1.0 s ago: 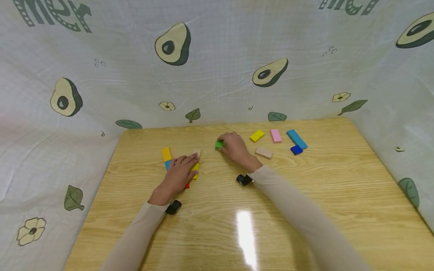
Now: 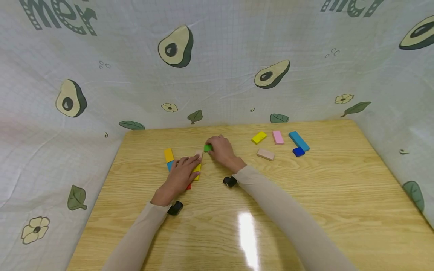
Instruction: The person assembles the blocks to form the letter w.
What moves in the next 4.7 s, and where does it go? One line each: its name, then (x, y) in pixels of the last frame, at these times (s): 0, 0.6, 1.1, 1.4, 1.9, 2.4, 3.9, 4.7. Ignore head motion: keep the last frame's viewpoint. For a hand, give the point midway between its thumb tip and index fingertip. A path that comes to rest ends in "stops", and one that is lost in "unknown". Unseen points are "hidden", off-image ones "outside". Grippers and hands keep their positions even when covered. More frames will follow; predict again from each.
beige rectangular block: (265, 154) (265, 154) (265, 154) (265, 154) (266, 154) (266, 155) (234, 158) (220, 157)
right hand: (207, 148) (225, 148) (252, 151) (264, 153) (270, 157) (270, 158) (234, 159) (219, 158)

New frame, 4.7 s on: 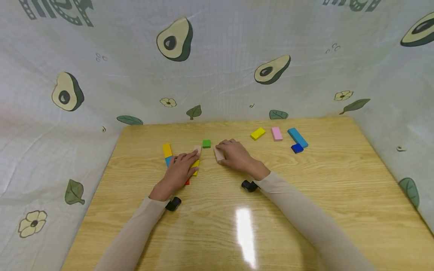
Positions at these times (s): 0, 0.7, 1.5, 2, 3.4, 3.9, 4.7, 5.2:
yellow rectangular block: (258, 133) (258, 133) (258, 133) (258, 133) (255, 136) (244, 148) (225, 165) (219, 171)
right hand: (218, 154) (214, 154) (220, 151) (251, 139) (256, 136) (246, 149) (225, 167) (218, 174)

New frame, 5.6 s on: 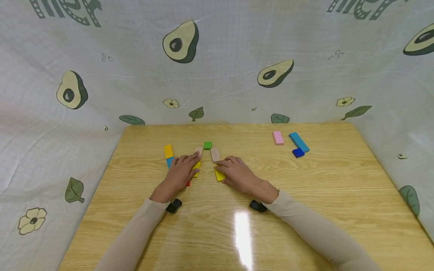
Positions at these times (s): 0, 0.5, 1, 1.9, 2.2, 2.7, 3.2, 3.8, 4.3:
left hand: (200, 165) (199, 165) (200, 165) (200, 165) (200, 164) (212, 163) (222, 165) stops
right hand: (219, 177) (217, 175) (218, 174) (236, 174) (246, 172) (267, 163) (281, 154) (290, 150) (299, 153)

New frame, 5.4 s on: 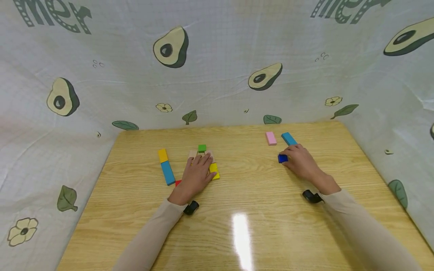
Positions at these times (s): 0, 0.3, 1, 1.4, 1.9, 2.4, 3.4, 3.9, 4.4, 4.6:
small dark blue square block: (283, 158) (267, 164) (232, 177) (227, 181) stops
right hand: (285, 160) (268, 166) (232, 180) (226, 183) (224, 184) (245, 166) (292, 144) stops

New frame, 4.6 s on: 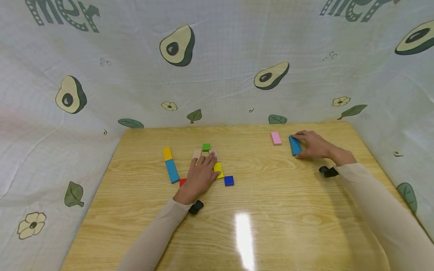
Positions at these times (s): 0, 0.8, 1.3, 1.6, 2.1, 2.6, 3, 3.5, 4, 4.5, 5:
long light blue block: (295, 146) (266, 159) (246, 165) (241, 166) (239, 166) stops
pink rectangular block: (276, 139) (276, 139) (276, 139) (276, 139) (276, 139) (276, 139) (276, 139) (275, 138) (276, 138) (272, 141) (254, 145)
right hand: (297, 146) (267, 160) (246, 166) (241, 168) (238, 168) (237, 168) (251, 159) (276, 141) (278, 137) (274, 141) (256, 146)

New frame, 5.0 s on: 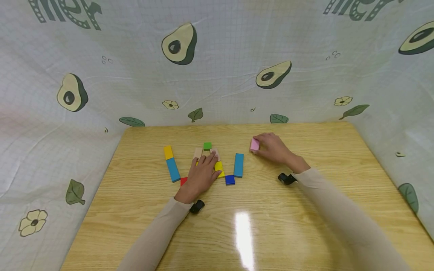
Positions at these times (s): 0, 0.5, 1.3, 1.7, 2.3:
pink rectangular block: (255, 145) (243, 145) (240, 147) stops
right hand: (257, 145) (244, 145) stops

